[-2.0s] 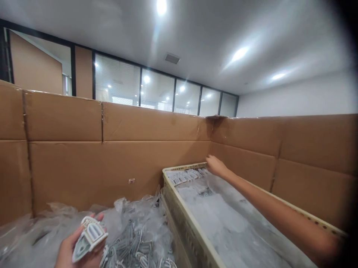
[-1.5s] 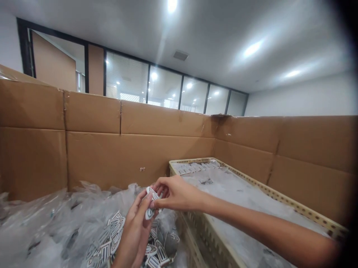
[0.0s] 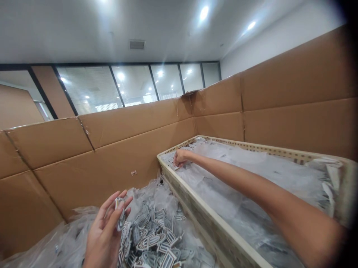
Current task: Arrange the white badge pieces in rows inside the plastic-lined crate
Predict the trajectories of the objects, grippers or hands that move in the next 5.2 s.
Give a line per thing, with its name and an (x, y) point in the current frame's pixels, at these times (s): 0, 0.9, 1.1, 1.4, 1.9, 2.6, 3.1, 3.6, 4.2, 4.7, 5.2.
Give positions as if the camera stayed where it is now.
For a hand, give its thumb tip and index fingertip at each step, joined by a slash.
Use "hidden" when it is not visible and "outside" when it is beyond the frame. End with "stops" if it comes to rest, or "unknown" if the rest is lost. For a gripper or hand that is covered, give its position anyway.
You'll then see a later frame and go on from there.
white badge piece: (120, 213) (123, 209) (123, 212) (149, 178) (169, 152) (178, 159) (177, 161) hidden hidden hidden hidden
left hand: (124, 203)/(119, 193) (119, 199)/(116, 192) (120, 199)/(120, 190) (122, 205)/(124, 194) (103, 208)/(112, 200) (100, 209)/(109, 201) (97, 210)/(109, 202) (90, 213)/(101, 205) (137, 237)/(131, 222) (139, 237)/(135, 226) (139, 235)/(136, 222)
right hand: (172, 165)/(175, 165) (125, 201)/(124, 195) (126, 205)/(114, 198) (123, 211)/(113, 215) (169, 155)/(166, 152) (179, 163)/(177, 162) (180, 164)/(177, 163) (172, 163)/(171, 164) (181, 181)/(179, 184) (183, 180)/(180, 182) (184, 186)/(183, 188)

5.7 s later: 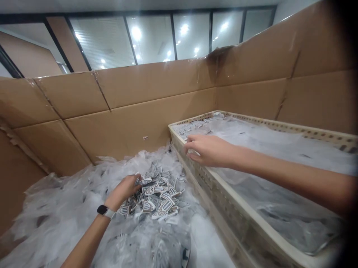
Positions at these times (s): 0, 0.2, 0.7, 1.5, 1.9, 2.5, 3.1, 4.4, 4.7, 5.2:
white badge piece: hidden hidden (154, 161) (195, 125) (194, 124) (190, 136) (203, 119) (179, 125) hidden hidden
white badge piece: hidden hidden hidden (203, 153) (191, 163) (171, 200) (163, 173) (152, 158) (145, 154) (163, 117)
white badge piece: hidden hidden hidden hidden hidden (154, 187) (140, 168) (136, 160) (131, 159) (133, 159)
white badge piece: hidden hidden hidden hidden hidden (151, 215) (148, 193) (146, 170) (142, 167) (141, 167)
left hand: (142, 185)/(141, 181) (140, 182)/(138, 179) (161, 171)/(161, 171) (187, 137)/(199, 135) (179, 149)/(190, 143) (163, 174)/(170, 168) (149, 158)/(149, 150) (141, 149)/(142, 149) (137, 148)/(137, 150) (136, 151)/(136, 150)
right hand: (190, 154)/(188, 155) (191, 154)/(188, 155) (172, 157)/(167, 151) (191, 124)/(199, 129) (195, 126)/(197, 132) (191, 138)/(192, 144) (200, 122)/(206, 119) (178, 128)/(179, 127) (145, 158)/(145, 150) (163, 112)/(158, 113)

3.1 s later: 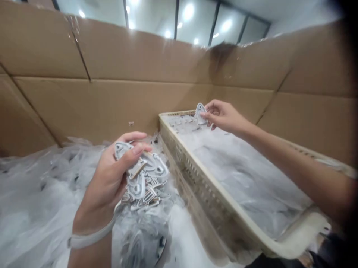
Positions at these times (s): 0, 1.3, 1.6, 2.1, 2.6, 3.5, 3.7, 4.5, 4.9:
white badge piece: (200, 114) (172, 115) hidden hidden hidden hidden hidden hidden hidden
white badge piece: (156, 165) (140, 146) (133, 141) (158, 103) (191, 113) (190, 123) hidden hidden hidden
white badge piece: hidden hidden hidden (130, 146) (124, 146) (127, 147) (127, 147) (143, 158) (141, 146)
white badge piece: (129, 157) (121, 147) (114, 144) (116, 145) (110, 146) (111, 146) (111, 146) (130, 151) (122, 147)
white badge piece: (136, 186) (131, 159) (127, 155) (126, 155) (119, 154) (121, 155) (121, 155) (130, 172) (129, 163)
left hand: (143, 146)/(142, 137) (128, 135)/(128, 135) (124, 133)/(122, 135) (121, 136)/(121, 135) (115, 136)/(114, 134) unknown
right hand: (196, 116)/(202, 114) (170, 118)/(172, 118) (134, 145)/(133, 137) (160, 97)/(154, 97) (190, 115)/(191, 113) (192, 124)/(189, 124) (182, 115)/(180, 113) (148, 164)/(139, 149) (162, 150)/(147, 143)

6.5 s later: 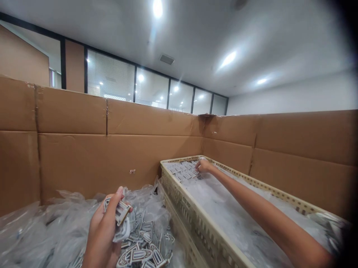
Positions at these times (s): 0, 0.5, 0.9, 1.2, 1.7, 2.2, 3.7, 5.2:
white badge piece: (116, 209) (115, 209) (119, 209) (119, 205) (189, 150) (203, 168) hidden hidden
white badge piece: (123, 229) (120, 231) (124, 237) (134, 233) (130, 225) (118, 228) (124, 213) hidden
left hand: (127, 189)/(123, 198) (126, 189)/(122, 198) (128, 188)/(125, 197) (125, 188)/(122, 193) (113, 190)/(106, 194) (101, 193)/(92, 198) (108, 194)/(104, 195) (96, 195)/(97, 196)
right hand: (194, 169)/(196, 168) (195, 171)/(197, 169) (163, 156)/(161, 156) (128, 211)/(123, 198) (191, 152)/(189, 151) (202, 169)/(203, 171) (120, 234)/(126, 223) unknown

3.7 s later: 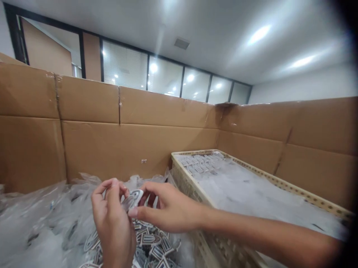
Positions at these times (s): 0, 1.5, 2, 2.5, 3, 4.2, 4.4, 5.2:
white badge piece: (133, 200) hidden (220, 161) (217, 161) hidden hidden hidden hidden
left hand: (118, 180)/(114, 181) (107, 180)/(108, 181) (107, 182)/(105, 182) (106, 183)/(104, 182) (126, 180)/(125, 179) (149, 238)/(151, 226) (148, 235)/(150, 225) (147, 229)/(147, 216)

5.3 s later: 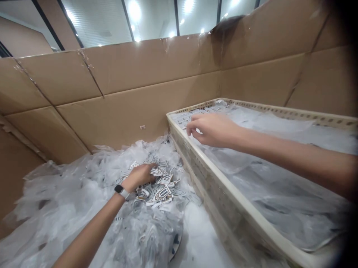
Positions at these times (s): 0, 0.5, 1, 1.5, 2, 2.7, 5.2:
white badge piece: hidden hidden (142, 153) (162, 147) (165, 155) (226, 88) hidden
bunch of white badge pieces: (155, 172) (147, 166) (134, 156) (153, 162) (160, 174) (159, 167) (147, 160)
left hand: (157, 175)/(156, 166) (158, 170)/(155, 165) (148, 152)/(141, 160) (156, 144)/(158, 154) (153, 152)/(164, 155) (157, 154)/(163, 148) unknown
right hand: (195, 131)/(191, 135) (198, 129)/(193, 134) (197, 131)/(192, 134) (167, 148)/(161, 144) (162, 160)/(167, 152) (230, 87)/(232, 88) (151, 151)/(144, 146)

